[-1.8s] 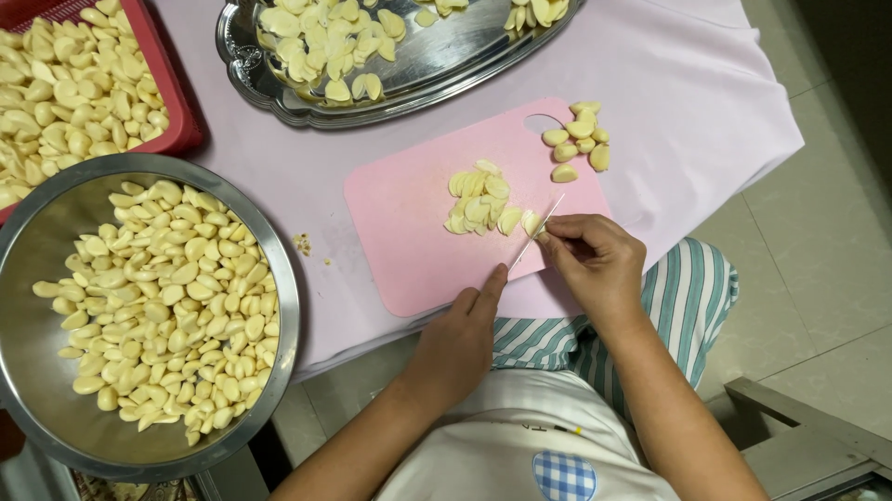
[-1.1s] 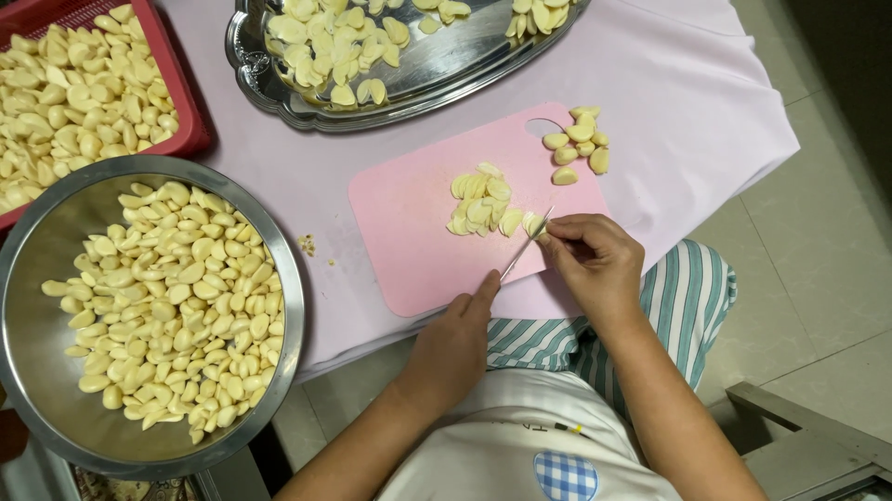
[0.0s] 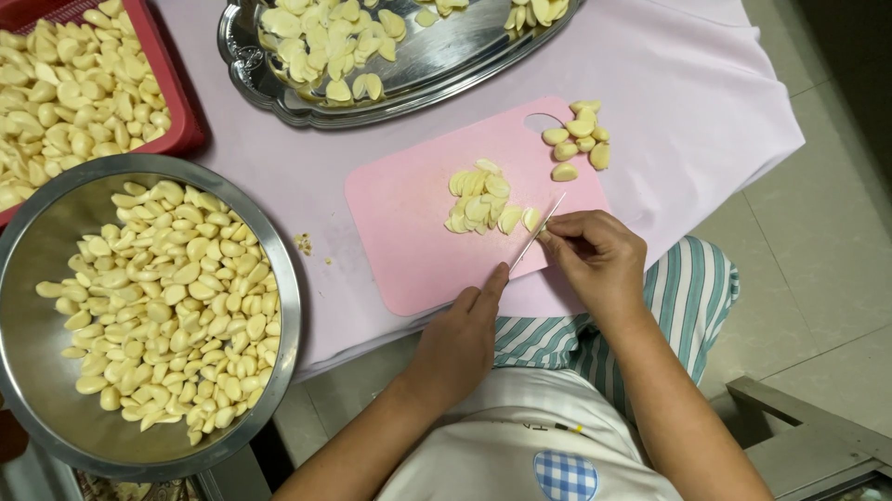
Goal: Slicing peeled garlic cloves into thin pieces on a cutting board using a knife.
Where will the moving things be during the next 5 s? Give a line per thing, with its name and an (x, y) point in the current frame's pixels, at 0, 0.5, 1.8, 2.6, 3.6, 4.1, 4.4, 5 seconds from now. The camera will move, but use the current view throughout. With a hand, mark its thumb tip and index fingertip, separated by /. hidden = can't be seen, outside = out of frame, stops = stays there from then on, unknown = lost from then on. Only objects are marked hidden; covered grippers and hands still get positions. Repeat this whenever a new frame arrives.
small paring knife: (516, 260) (529, 242) (508, 273) (510, 275) (517, 261) (515, 266) (518, 261) (524, 250)
left hand: (489, 315)/(501, 267) (501, 300)/(514, 250) (474, 333)/(491, 284) (480, 340)/(495, 287) (486, 322)/(501, 268) (481, 330)/(496, 275) (488, 319)/(503, 267) (496, 310)/(511, 258)

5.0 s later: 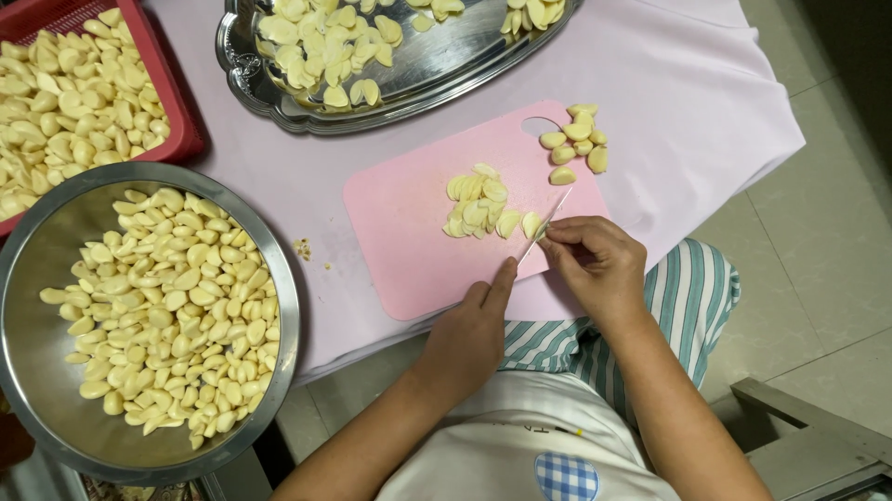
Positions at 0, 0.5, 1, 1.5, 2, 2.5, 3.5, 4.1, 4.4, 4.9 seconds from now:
small paring knife: (523, 255) (504, 273) (506, 274) (507, 274) (512, 267) (525, 250) (475, 279) (476, 291) (479, 289) (489, 287)
partly sliced garlic clove: (541, 232) (539, 233) (540, 234) (540, 234) (539, 235) (541, 233) (554, 176) outside hidden hidden
peeled garlic clove: (552, 139) (552, 139) (552, 139) (552, 139) (552, 139) (552, 139) (552, 139) (552, 139) (552, 139) (560, 174)
left hand: (494, 314)/(510, 263) (475, 327)/(489, 277) (474, 334)/(486, 280) (479, 327)/(492, 278) (486, 319)/(499, 274) (499, 308)/(511, 260) (440, 318)/(461, 284) (442, 326)/(464, 291) (445, 326)/(464, 290) (451, 333)/(475, 291)
right hand: (544, 240)/(547, 236) (545, 241)/(544, 234) (547, 242)/(544, 236) (547, 241)/(545, 237) (548, 242)/(546, 236) (546, 242)/(545, 237) (561, 182)/(570, 163) outside outside (546, 126)/(542, 124)

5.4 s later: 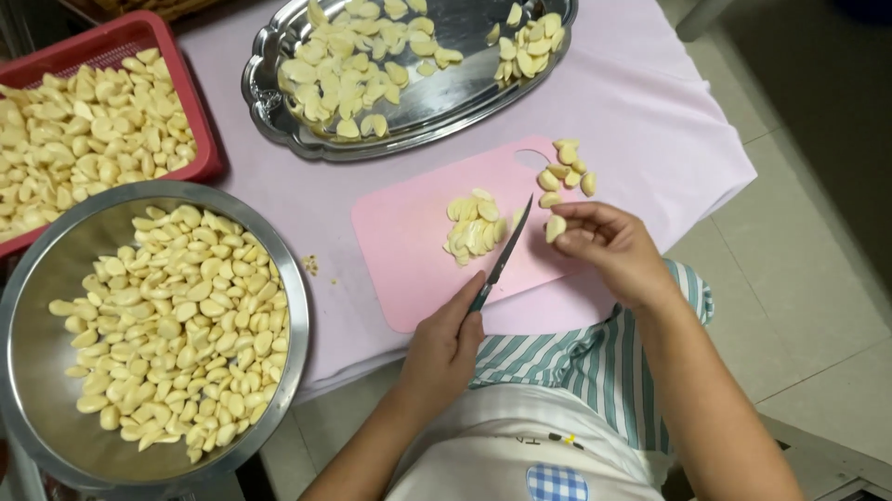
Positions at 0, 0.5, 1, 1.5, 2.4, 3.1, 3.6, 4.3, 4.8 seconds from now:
peeled garlic clove: (555, 228) (528, 250) stops
left hand: (474, 319)/(481, 274) (483, 324)/(490, 284) (483, 332)/(490, 289) (479, 340)/(488, 295) (483, 335)/(491, 289) (479, 340)/(487, 293) (477, 341)/(486, 293) (477, 347)/(485, 295) (478, 339)/(487, 291)
right hand: (560, 243)/(557, 211) (524, 263)/(531, 239) (528, 256)/(535, 243) stops

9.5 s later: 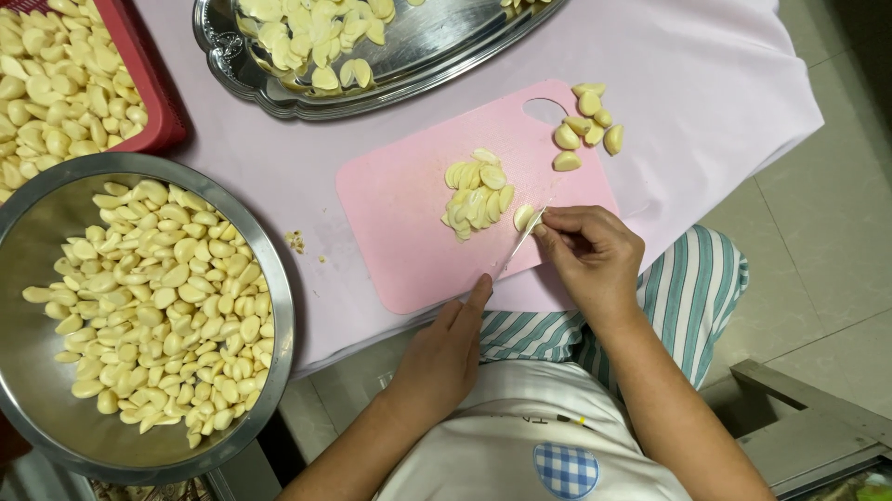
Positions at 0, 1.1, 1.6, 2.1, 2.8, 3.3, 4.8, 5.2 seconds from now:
small paring knife: (502, 267) (512, 249) (494, 260) (504, 267) (508, 259) stops
left hand: (473, 337)/(483, 281) (484, 314)/(495, 260) (470, 312)/(479, 263) (475, 330)/(487, 275) (477, 324)/(489, 267) (475, 328)/(488, 268) (479, 323)/(490, 271) (480, 323)/(491, 268)

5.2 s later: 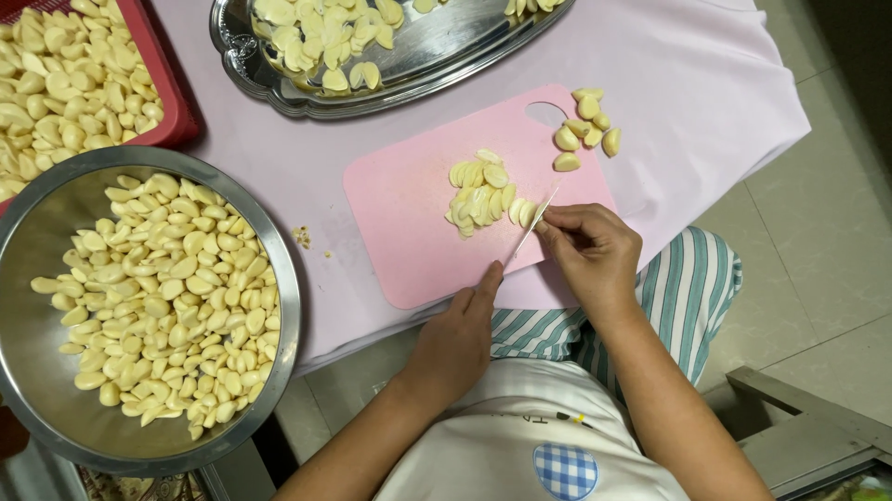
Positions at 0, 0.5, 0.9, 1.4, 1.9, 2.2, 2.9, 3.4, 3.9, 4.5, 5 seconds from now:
small paring knife: (511, 255) (513, 253) (516, 249) (504, 265) (502, 270) (502, 271) (502, 272) (506, 266) (510, 259) (516, 249) (523, 239)
left hand: (482, 318)/(494, 264) (485, 316)/(497, 263) (486, 313)/(499, 259) (484, 316)/(493, 269) (473, 327)/(486, 275) (472, 329)/(485, 277) (472, 332)/(484, 279) (478, 326)/(491, 274) (482, 320)/(494, 267) (488, 308)/(501, 256) (494, 298)/(507, 248)

